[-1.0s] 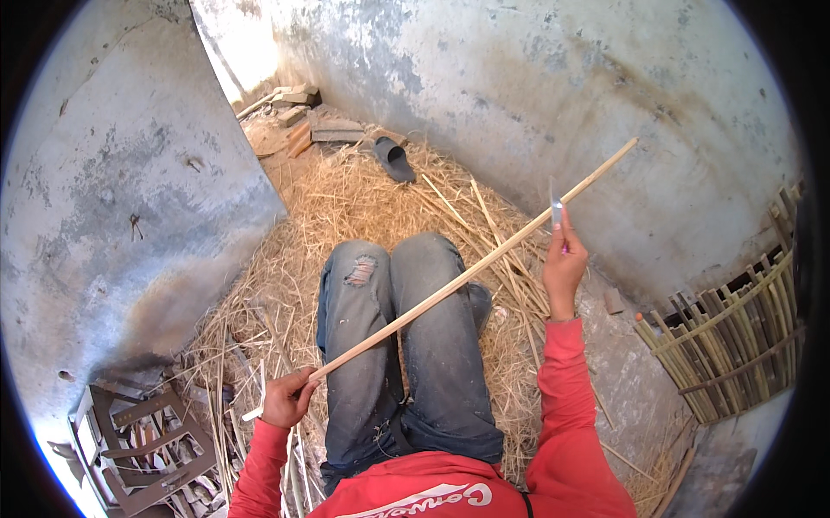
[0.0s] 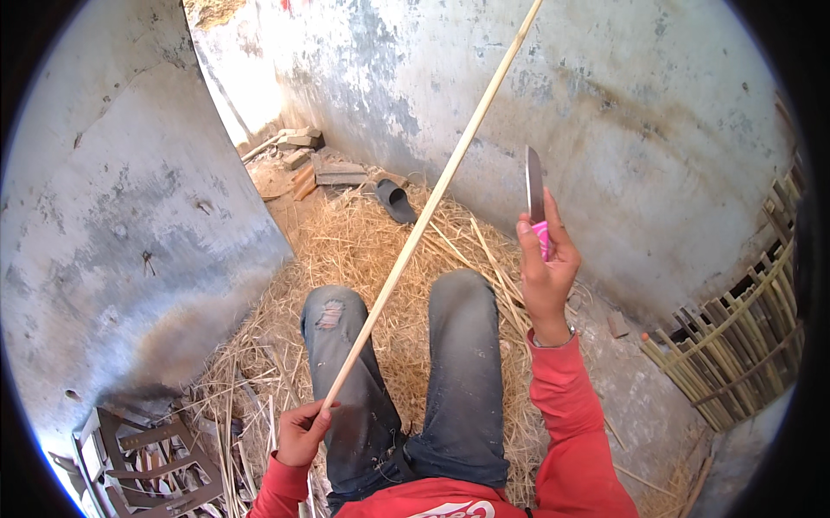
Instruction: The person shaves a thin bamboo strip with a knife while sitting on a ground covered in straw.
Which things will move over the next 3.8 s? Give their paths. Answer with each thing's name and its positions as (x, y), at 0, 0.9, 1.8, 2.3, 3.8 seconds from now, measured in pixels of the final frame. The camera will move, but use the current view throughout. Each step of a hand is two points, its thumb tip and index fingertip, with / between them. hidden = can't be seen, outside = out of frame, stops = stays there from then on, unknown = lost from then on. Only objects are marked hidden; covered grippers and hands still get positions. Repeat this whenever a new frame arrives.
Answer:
thin bamboo strip: (436, 197) (451, 223) (447, 229) (453, 244) (435, 210)
knife with pink handle: (537, 211) (487, 180) (475, 191) (501, 179) (378, 346)
left hand: (329, 413)/(336, 406) (320, 418)/(325, 407) (317, 418)/(321, 411) (310, 419)/(318, 419) (355, 391)/(363, 382)
right hand: (523, 227)/(542, 192) (476, 196)/(489, 157) (467, 208)/(478, 171) (500, 193)/(502, 174) (394, 341)/(385, 328)

